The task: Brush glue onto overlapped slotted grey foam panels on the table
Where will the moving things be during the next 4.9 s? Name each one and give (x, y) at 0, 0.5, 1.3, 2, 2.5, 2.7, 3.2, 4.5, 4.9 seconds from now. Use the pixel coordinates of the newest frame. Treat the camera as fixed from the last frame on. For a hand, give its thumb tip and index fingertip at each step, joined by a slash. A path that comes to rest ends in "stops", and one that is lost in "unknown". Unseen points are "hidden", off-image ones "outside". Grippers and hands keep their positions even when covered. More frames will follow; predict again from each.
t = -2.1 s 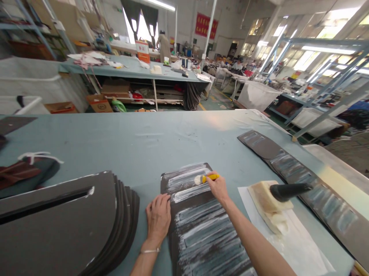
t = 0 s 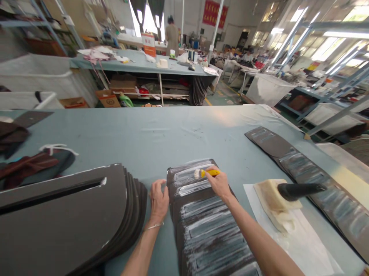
yellow-handled glue brush: (207, 173) (200, 187) (206, 190) (233, 188) (206, 199) (240, 187) (227, 195) (192, 222) (240, 199)
left hand: (167, 189)/(168, 182) (173, 205)/(177, 199) (172, 209)/(176, 203) (180, 218)/(182, 210) (180, 219)/(182, 211) (180, 219)/(182, 211) (175, 215)/(179, 209) (177, 235)/(184, 223) (179, 234)/(183, 224)
right hand: (209, 174)/(207, 174) (197, 188)/(194, 188) (207, 191)/(204, 191) (229, 187)/(227, 188) (212, 201)/(207, 198) (239, 189)/(234, 188) (231, 194)/(227, 192) (197, 219)/(194, 220) (244, 198)/(241, 200)

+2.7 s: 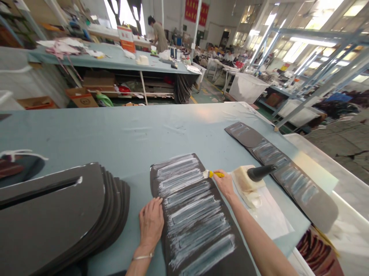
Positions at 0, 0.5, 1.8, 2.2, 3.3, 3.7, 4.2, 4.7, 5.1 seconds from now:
yellow-handled glue brush: (214, 174) (201, 181) (170, 207) (214, 184) (180, 213) (217, 191) (221, 189) (209, 188) (203, 208)
left hand: (160, 208)/(163, 201) (155, 205)/(159, 199) (158, 222)/(164, 211) (160, 221)/(164, 212) (164, 234)/(168, 222) (165, 233)/(169, 222) (165, 230)/(167, 221) (165, 221)/(168, 214) (159, 236)/(164, 227)
right hand: (212, 176)/(209, 175) (204, 180)/(202, 179) (175, 204)/(172, 205) (216, 183)/(215, 185) (187, 211)/(184, 211) (216, 193)/(213, 194) (221, 190)/(218, 190) (209, 188)/(206, 188) (205, 208)/(201, 208)

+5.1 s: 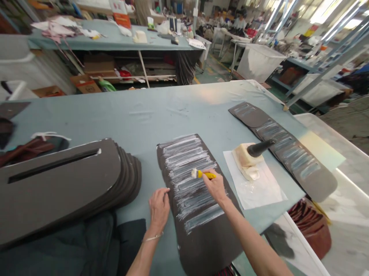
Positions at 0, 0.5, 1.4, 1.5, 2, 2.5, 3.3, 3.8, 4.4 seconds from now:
yellow-handled glue brush: (203, 175) (223, 173) (230, 177) (229, 177) (194, 208) (203, 203) (204, 216) (243, 195) (211, 226)
left hand: (167, 194)/(170, 189) (174, 205)/(177, 199) (175, 215)/(179, 206) (175, 215)/(178, 206) (181, 229)/(183, 220) (183, 229)/(183, 220) (181, 234)/(182, 226) (183, 239)/(186, 228) (184, 242)/(183, 233)
right hand: (204, 175)/(201, 175) (222, 174)/(220, 175) (230, 176)/(228, 177) (229, 177)/(227, 178) (195, 210)/(191, 211) (206, 206)/(203, 206) (206, 218)/(202, 218) (239, 197)/(236, 196) (217, 229)/(213, 228)

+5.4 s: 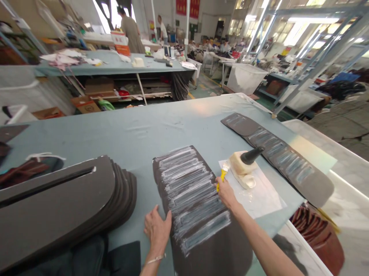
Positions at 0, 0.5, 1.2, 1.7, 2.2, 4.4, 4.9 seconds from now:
yellow-handled glue brush: (223, 176) (223, 176) (228, 182) (321, 208) (337, 152) (210, 147) (259, 145)
bunch of overlapped grey foam panels: (197, 207) (196, 200) (200, 212) (276, 243) (320, 182) (264, 134) (264, 134)
single slotted grey foam panel: hidden hidden (174, 168) (174, 168) (174, 168) (178, 177) (206, 148)
right hand: (217, 187)/(215, 183) (217, 189)/(217, 182) (225, 199)/(220, 191) (308, 224)/(300, 213) (333, 164)/(325, 161) (203, 160)/(202, 154) (252, 159)/(252, 154)

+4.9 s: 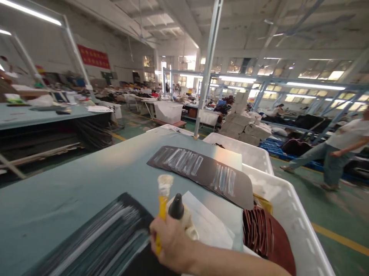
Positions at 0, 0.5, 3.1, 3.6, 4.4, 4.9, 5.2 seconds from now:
yellow-handled glue brush: (163, 209) (237, 159) hidden hidden hidden outside outside
single slotted grey foam panel: (101, 245) (225, 193) outside stops
right hand: (156, 242)/(152, 237) (237, 169)/(234, 166) unknown

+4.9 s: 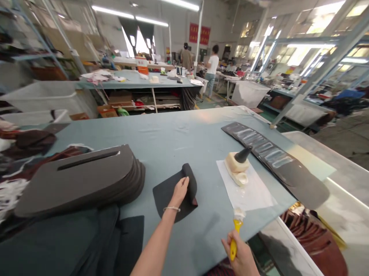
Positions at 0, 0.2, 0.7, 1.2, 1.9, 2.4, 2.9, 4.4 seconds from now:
yellow-handled glue brush: (236, 230) (257, 240) (276, 214) (255, 177) (174, 175) (49, 172) (12, 158) (21, 168)
dark green fabric piece: (175, 194) (183, 192) (185, 184) (185, 181) stops
left hand: (187, 179)/(186, 180) (196, 187)/(197, 187) (195, 193)/(190, 184) (192, 194)/(189, 196) (166, 192)/(166, 187) (58, 202)/(68, 191) (54, 203)/(64, 191) (50, 192)/(59, 183)
right hand: (221, 242)/(228, 248) (243, 256)/(249, 255) (272, 215)/(268, 208) (255, 176)/(253, 176) unknown

